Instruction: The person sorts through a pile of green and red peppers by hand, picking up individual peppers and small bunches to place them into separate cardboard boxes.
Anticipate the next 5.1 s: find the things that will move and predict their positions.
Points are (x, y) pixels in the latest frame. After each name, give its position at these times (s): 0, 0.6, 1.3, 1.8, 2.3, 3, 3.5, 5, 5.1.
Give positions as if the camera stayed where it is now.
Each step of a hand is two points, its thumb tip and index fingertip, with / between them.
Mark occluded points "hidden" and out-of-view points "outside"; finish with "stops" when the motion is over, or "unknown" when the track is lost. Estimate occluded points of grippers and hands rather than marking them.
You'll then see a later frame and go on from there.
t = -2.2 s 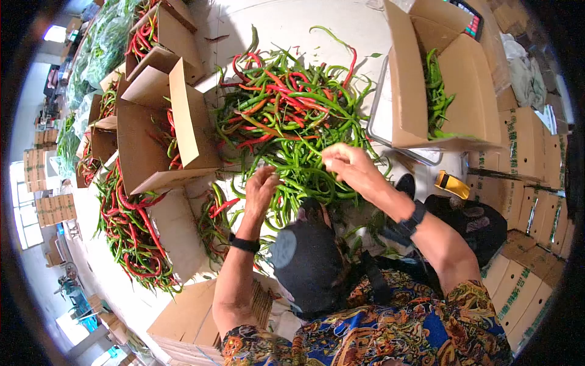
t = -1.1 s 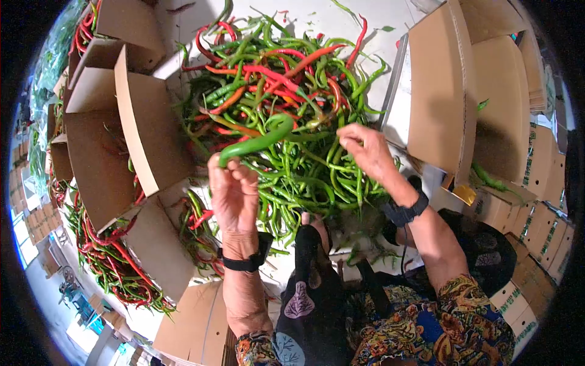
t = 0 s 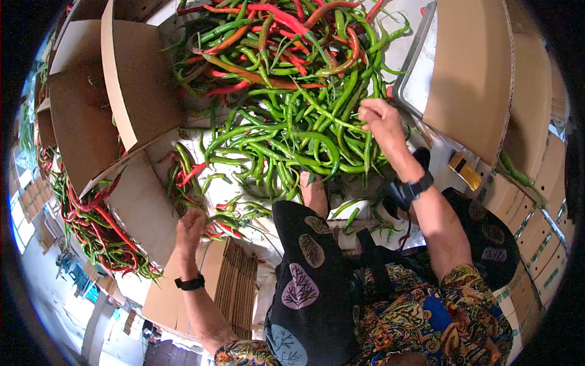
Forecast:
bunch of red, orange and green peppers: hidden (375, 120) (383, 109) (401, 94) (376, 91) (376, 100) (395, 111) (414, 108) (410, 106)
left hand: (203, 210)/(203, 205) (247, 142)/(251, 135) (357, 111)/(363, 97) (330, 45)/(325, 28) (354, 131)/(354, 111) (321, 136)/(307, 109) (359, 51)/(352, 34) (352, 75)/(350, 66) (364, 93)/(358, 83)
right hand: (362, 110)/(361, 106) (382, 109)/(363, 105) (391, 92)/(380, 89) (407, 110)/(395, 104) (373, 86)/(364, 80) (369, 112)/(362, 106) (387, 111)/(381, 102) (406, 101)/(401, 96) (398, 100)/(393, 94)

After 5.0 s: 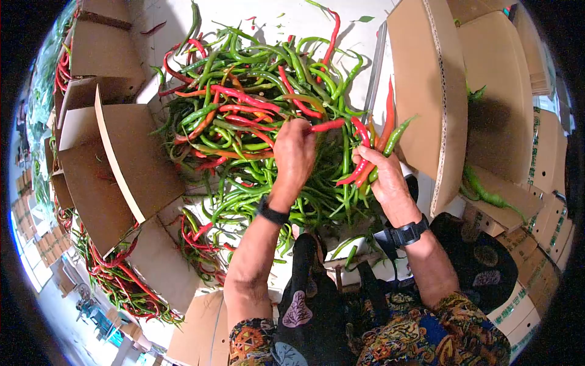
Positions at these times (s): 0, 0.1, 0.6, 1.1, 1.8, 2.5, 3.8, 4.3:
bunch of red, orange and green peppers: (375, 151) (367, 152) (364, 150) (370, 158) (349, 160) (348, 165) (349, 166) (349, 172)
bunch of curved olive and red peppers: hidden hidden (291, 85) (238, 108) (228, 219) (244, 254) (192, 262) (189, 273)
left hand: (311, 135)/(306, 126) (321, 152)/(313, 145) (310, 110)/(313, 99) (229, 122)/(240, 111) (228, 234)/(231, 212) (243, 266)/(243, 245) (202, 284)/(198, 279) (189, 287)/(193, 280)
right hand: (364, 147)/(362, 141) (352, 152)/(351, 144) (353, 154)/(352, 146) (373, 181)/(354, 156) (327, 200)/(325, 173) (327, 209)/(327, 191) (332, 208)/(323, 194) (341, 220)/(319, 204)

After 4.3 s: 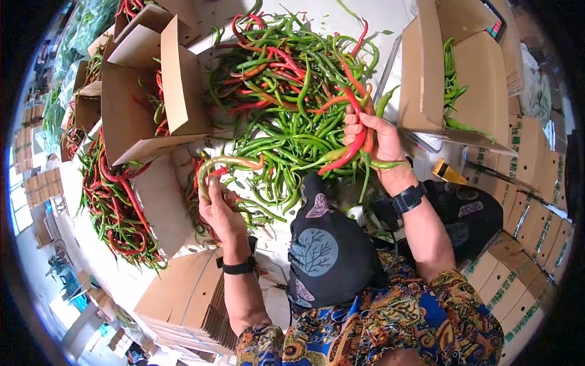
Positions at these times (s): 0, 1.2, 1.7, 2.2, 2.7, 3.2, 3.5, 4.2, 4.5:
bunch of red, orange and green peppers: (362, 128) (275, 120) (256, 121) (129, 92) (148, 82) stops
bunch of long red peppers: hidden hidden hidden hidden (288, 63) (288, 63) (286, 62) (287, 69) (289, 48)
orange-yellow pepper: hidden hidden hidden hidden hidden hidden hidden (293, 64) (319, 44)
left hand: (213, 180)/(217, 177) (267, 127)/(289, 108) (239, 126)/(266, 119) (92, 129)/(102, 122) (305, 101)/(294, 91) (326, 129)/(326, 118) (257, 77)/(256, 70) (292, 111)/(290, 108) (263, 104)/(260, 102)
right hand: (365, 116)/(351, 107) (370, 104)/(357, 104) (347, 121)/(338, 119) (344, 127)/(336, 128) (337, 112)/(331, 114) (325, 64)/(325, 62) (293, 78)/(300, 65) (297, 88)/(295, 80) (306, 60)/(308, 53)

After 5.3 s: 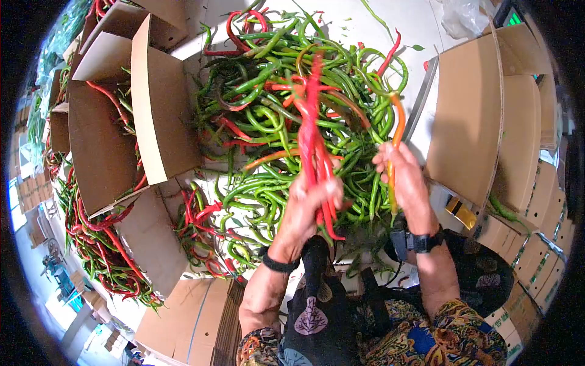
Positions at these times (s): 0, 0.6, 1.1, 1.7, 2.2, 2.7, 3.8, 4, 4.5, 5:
bunch of long red peppers: (313, 151) (309, 166) (323, 171) (356, 161) (380, 165) (410, 156) (368, 174) (375, 176) (401, 175) (414, 172)
orange-yellow pepper: (394, 151) (358, 124) (217, 228) (217, 228) (217, 228) (217, 228) (217, 228) (217, 228) (217, 228) hidden
bunch of orange and brownish peppers: hidden hidden hidden hidden hidden hidden (342, 100) (342, 100) (346, 98) (279, 41)
left hand: (335, 181)/(334, 164) (317, 191)/(320, 176) (334, 190)/(340, 178) (321, 167)/(326, 161) (342, 143)/(342, 132) (286, 86)/(283, 78) (320, 162)/(310, 164) (345, 189)/(341, 186) (336, 105)/(341, 94) (297, 51)/(299, 39)
right hand: (388, 146)/(378, 147) (354, 115)/(335, 115) (318, 167)/(319, 170) (354, 139)/(349, 132) (369, 171)/(364, 163) (398, 158)/(395, 149) (360, 176)/(353, 162) (367, 189)/(354, 165) (402, 176)/(390, 165) (405, 175)/(394, 158)

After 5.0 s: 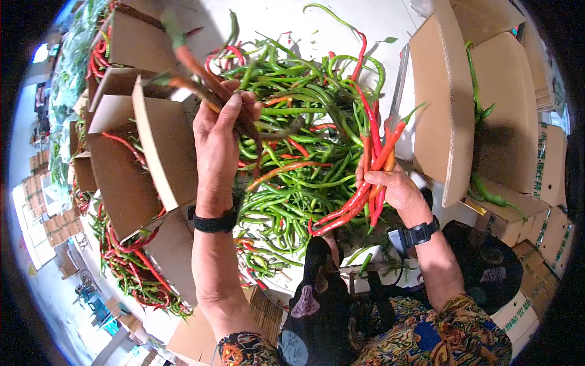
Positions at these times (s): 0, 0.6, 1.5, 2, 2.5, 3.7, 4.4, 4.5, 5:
bunch of long red peppers: (373, 172) (423, 276) (490, 322) (475, 337) (472, 343) (523, 315) (504, 330) (506, 331) (525, 324)
bunch of orange and brownish peppers: (219, 96) (250, 210) (361, 331) (404, 290) (413, 250) (379, 245) (395, 223) (388, 214) (412, 176)
left hand: (237, 98)/(239, 85) (276, 246)/(280, 191) outside (448, 355)/(448, 318) (455, 318)/(463, 274) (442, 348)/(465, 285) (465, 336)/(489, 274) (463, 331)/(485, 268) (516, 311)/(537, 240)
right hand: (368, 176)/(361, 160) (400, 265)/(385, 203) (518, 280)/(506, 269) (473, 335)/(465, 315) (479, 336)/(475, 294) (502, 301)/(514, 260) (477, 319)/(474, 295) (481, 318)/(477, 295) (519, 291)/(512, 273)

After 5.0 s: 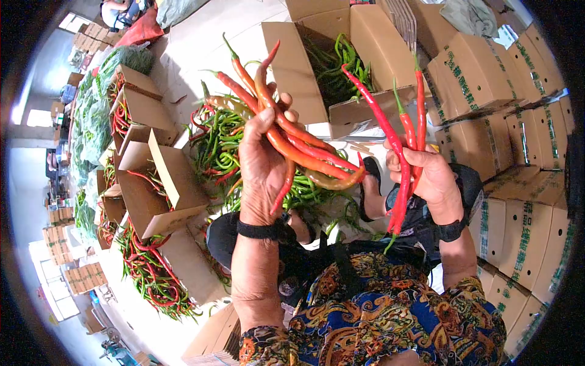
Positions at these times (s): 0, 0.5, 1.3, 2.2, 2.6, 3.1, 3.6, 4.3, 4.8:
bunch of long red peppers: (408, 151) (409, 146) (399, 135) (260, 145) (257, 166) (237, 162) (156, 203) stops
bunch of orange and brownish peppers: (272, 124) (289, 62) (119, 132) (156, 183) stops
long crimson pepper: hidden hidden hidden (226, 139) (213, 255) (213, 255) (213, 255) hidden hidden
curved red pepper: (282, 84) (282, 84) (282, 84) (282, 84) (282, 84) (282, 84) (282, 84) (265, 76) (292, 119)
left hand: (267, 113)/(276, 87) (298, 26)/(318, 14) (103, 112)/(111, 110) (204, 185)/(208, 180) (208, 228)/(207, 219) (220, 188)/(214, 179) (167, 164)/(169, 157) (275, 91)/(274, 89) (258, 150)/(258, 145)
right hand: (409, 150)/(387, 141) (424, 140)/(400, 132) (390, 136)/(374, 125) (207, 151)/(204, 145) (210, 155)/(205, 154) (207, 179)/(210, 180) (280, 133)/(285, 119) (289, 116)/(290, 113) (282, 124)/(281, 128)

